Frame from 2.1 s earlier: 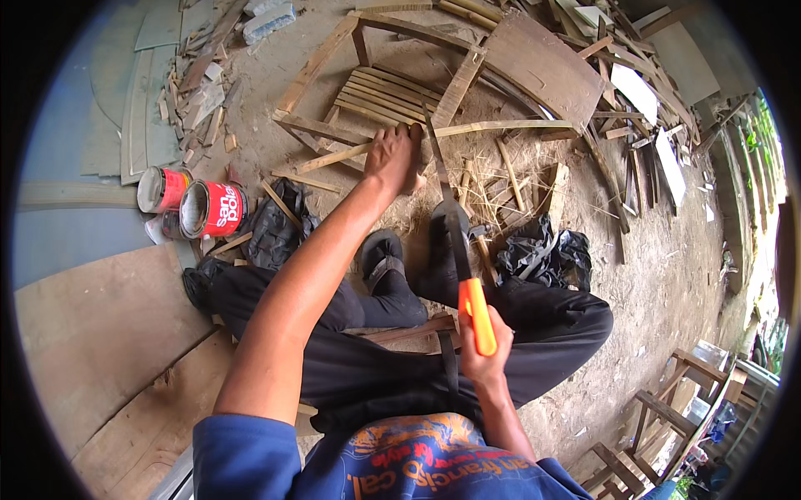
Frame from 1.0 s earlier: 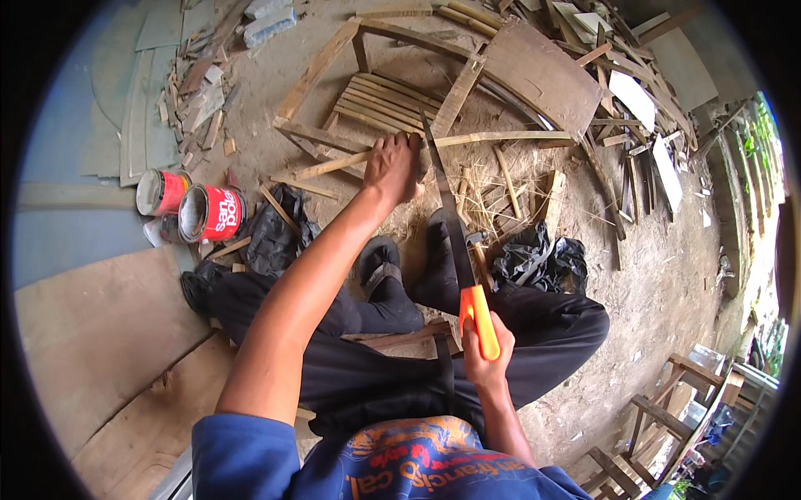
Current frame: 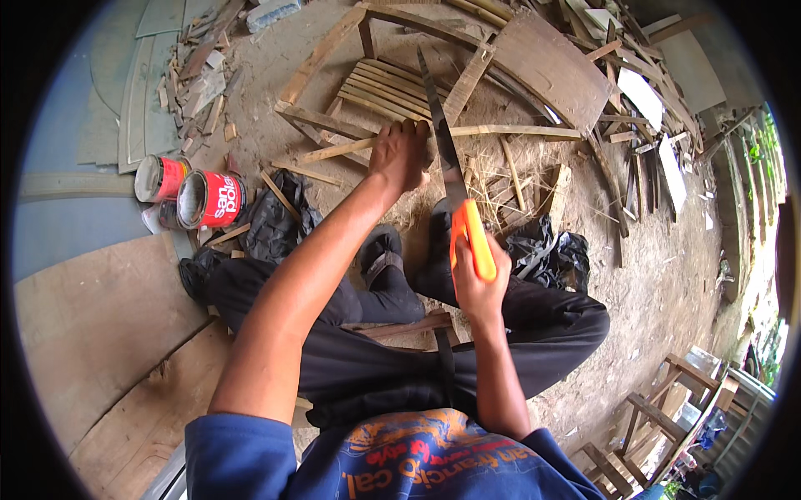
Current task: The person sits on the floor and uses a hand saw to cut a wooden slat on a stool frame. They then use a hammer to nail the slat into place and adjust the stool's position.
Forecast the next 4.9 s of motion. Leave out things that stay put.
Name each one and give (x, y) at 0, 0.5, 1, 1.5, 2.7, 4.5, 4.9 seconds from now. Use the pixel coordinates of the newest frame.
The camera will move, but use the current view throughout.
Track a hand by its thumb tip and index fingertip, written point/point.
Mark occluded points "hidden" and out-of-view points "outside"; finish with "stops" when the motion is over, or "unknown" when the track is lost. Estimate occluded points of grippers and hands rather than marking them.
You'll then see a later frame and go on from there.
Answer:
hand saw with orange handle: (453, 177) (459, 221) (454, 238) (452, 191) (456, 214) (451, 193) (454, 218)
left hand: (422, 168)/(417, 137) (419, 171)/(413, 138) (404, 161)/(402, 135) (417, 164)/(413, 135) (416, 168)/(415, 135) (416, 171)/(415, 140) (410, 166)/(408, 134)
right hand: (462, 249)/(460, 250) (462, 294)/(464, 293) (456, 296)/(459, 300) (455, 257)/(458, 257) (457, 277)/(462, 284) (449, 256)/(453, 260) (452, 279)/(456, 283)

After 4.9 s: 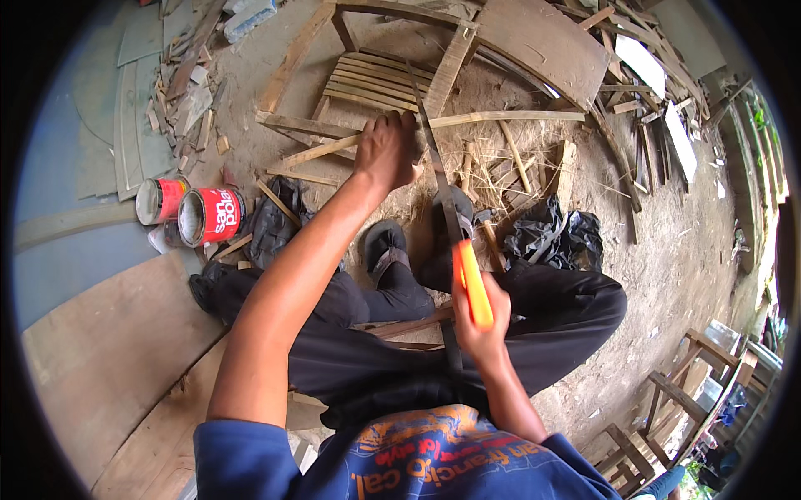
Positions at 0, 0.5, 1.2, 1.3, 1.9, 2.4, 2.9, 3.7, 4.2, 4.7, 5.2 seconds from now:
hand saw with orange handle: (449, 212) (442, 161) (448, 166) (443, 165) (466, 239) (463, 248) (451, 203) (464, 248) (467, 242) (434, 138) (434, 117)
left hand: (404, 159)/(398, 127) (407, 159)/(404, 129) (394, 141)/(403, 121) (390, 142)/(399, 122) (387, 151)/(391, 148) (384, 144)/(389, 152) (389, 140)/(394, 137) (378, 138)/(388, 146) (379, 140)/(389, 130) (385, 143)/(399, 125) (390, 140)/(398, 133)
right hand: (452, 278)/(457, 281) (447, 229)/(450, 231) (449, 228)/(452, 249) (448, 230)/(451, 248) (471, 313)/(470, 312) (467, 329)/(466, 326) (453, 275)/(453, 281) (456, 333)/(457, 334) (472, 334)/(476, 325) (442, 210)/(448, 217) (442, 200)/(447, 201)

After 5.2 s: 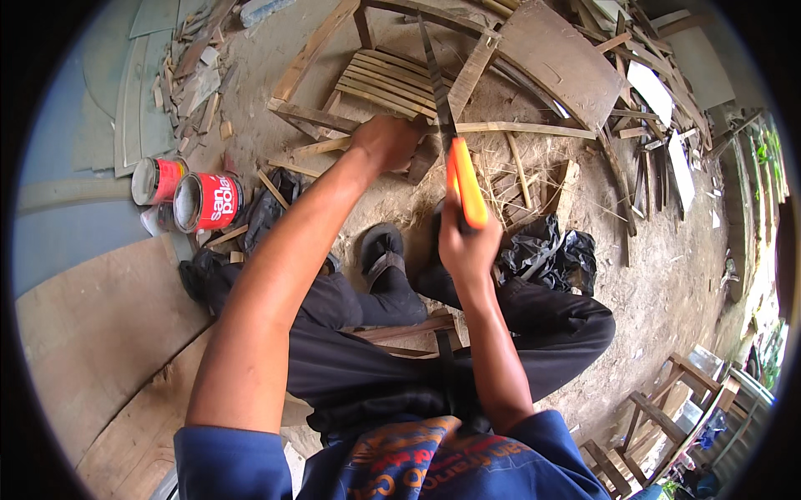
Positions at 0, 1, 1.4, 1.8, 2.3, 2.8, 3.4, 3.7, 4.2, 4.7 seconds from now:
hand saw with orange handle: (448, 130) (466, 225) (460, 238) (448, 156) (447, 138) (452, 161) (449, 137) (461, 133) (444, 181) (426, 218)
long bamboo slat: (438, 129) (438, 134) (437, 135) (436, 131) (436, 132) (440, 146) (445, 125) (451, 125) (434, 154) (420, 191)
wooden stool frame with slats: (386, 79) (386, 79) (386, 79) (386, 79) (386, 79) (386, 79) (386, 79) (386, 79) (375, 97) (366, 116)
left hand: (398, 146)/(407, 140) (396, 154)/(399, 154) (392, 150)/(395, 153) (396, 145)/(402, 146) (397, 149)/(404, 145) (413, 145)/(416, 139) (427, 175)/(419, 139) (433, 152)/(430, 134) (360, 196)/(362, 147) (373, 203)/(347, 167)
right hand: (448, 213)/(452, 215) (467, 300)/(466, 301) (459, 310)/(459, 317) (448, 232)/(447, 242) (448, 208)/(447, 223) (442, 227)/(438, 242) (453, 204)/(455, 212) (467, 200)/(468, 213) (446, 239)/(449, 243) (419, 273)/(426, 283)

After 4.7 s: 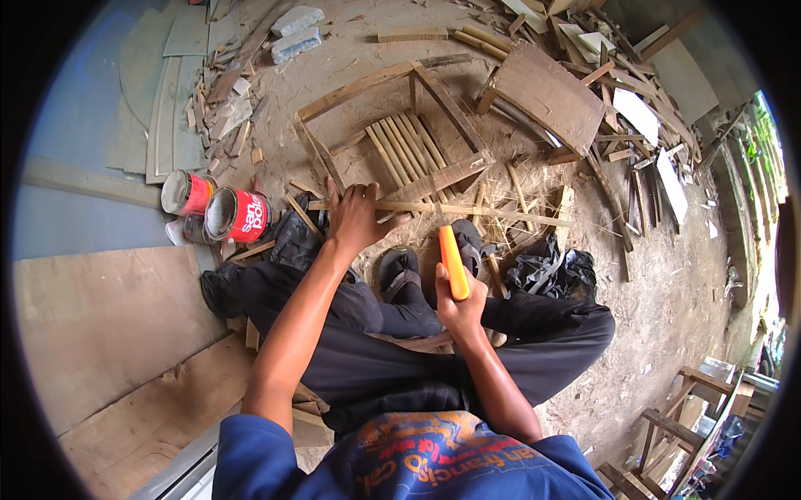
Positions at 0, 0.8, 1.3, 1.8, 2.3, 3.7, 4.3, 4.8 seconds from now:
hand saw with orange handle: (443, 222) (449, 238) (449, 241) (449, 241) (459, 243) (444, 216) (440, 216) (456, 238)
long bamboo slat: (436, 207) (433, 189) (434, 189) (424, 183) (435, 182) stops
left hand: (395, 217)/(373, 186) (397, 204)/(374, 193) (400, 201)/(398, 190) (399, 195)/(393, 188) (401, 197)/(401, 193) (401, 201)/(406, 194) (403, 199)/(406, 195) (402, 193)/(402, 197)
right hand: (437, 269)/(444, 280) (450, 291)/(459, 305) (448, 291)/(456, 304) (449, 293)/(458, 306) (454, 297)/(461, 307) (455, 270)/(459, 277) (446, 268)/(453, 282) (459, 299)/(463, 311)

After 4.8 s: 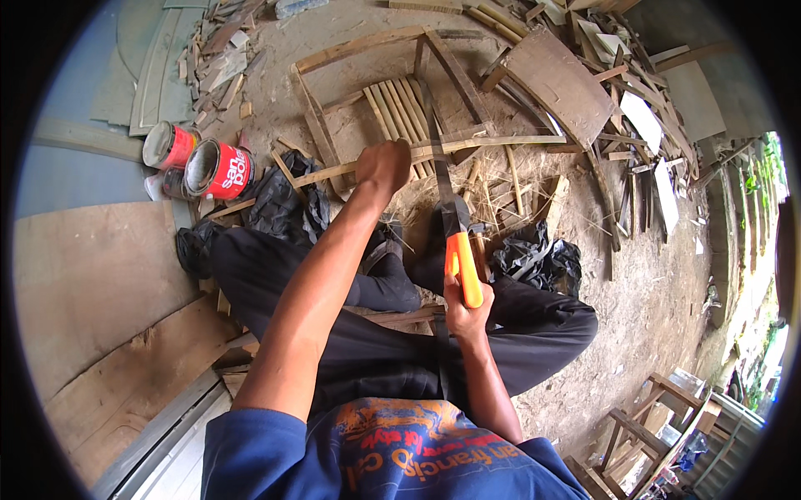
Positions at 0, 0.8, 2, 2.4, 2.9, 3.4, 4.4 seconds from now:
hand saw with orange handle: (449, 212) (447, 199) (459, 242) (468, 225) (467, 215) (454, 226) (546, 223)
long bamboo slat: (428, 150) (427, 152) (423, 149) (426, 147) (422, 140) (425, 140) (483, 160)
left hand: (396, 160)/(395, 164) (397, 166)/(401, 165) (395, 159)/(396, 168) (399, 158)/(397, 172) (394, 156)/(394, 164) (402, 157)/(399, 144) (449, 156)/(457, 147)
right hand: (446, 277)/(449, 290) (452, 262)/(456, 281) (467, 310)/(471, 320) (481, 290)/(482, 307) (481, 271)/(483, 286) (454, 276)/(460, 283) (505, 291)/(503, 292)

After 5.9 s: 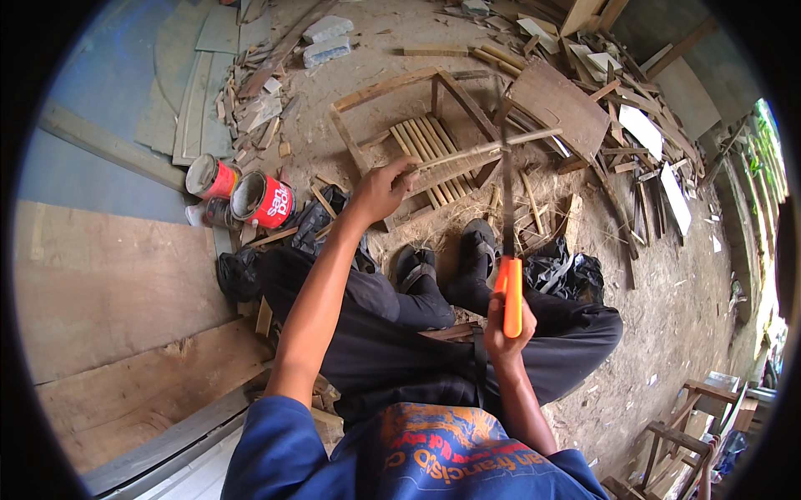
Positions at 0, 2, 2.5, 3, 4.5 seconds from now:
hand saw with orange handle: (508, 225) (524, 208) (489, 167) (567, 202) (570, 230)
long bamboo slat: (444, 159) (394, 234) (505, 274) (442, 228) (551, 196)
left hand: (416, 179)/(417, 165) (438, 224)/(438, 211) (496, 268)/(498, 245) (445, 232)/(446, 232) (412, 192)/(397, 171)
right hand: (494, 297)/(498, 293) (532, 253)/(540, 241) (510, 232)/(515, 222) (551, 245)/(561, 243) (577, 266)/(568, 271)

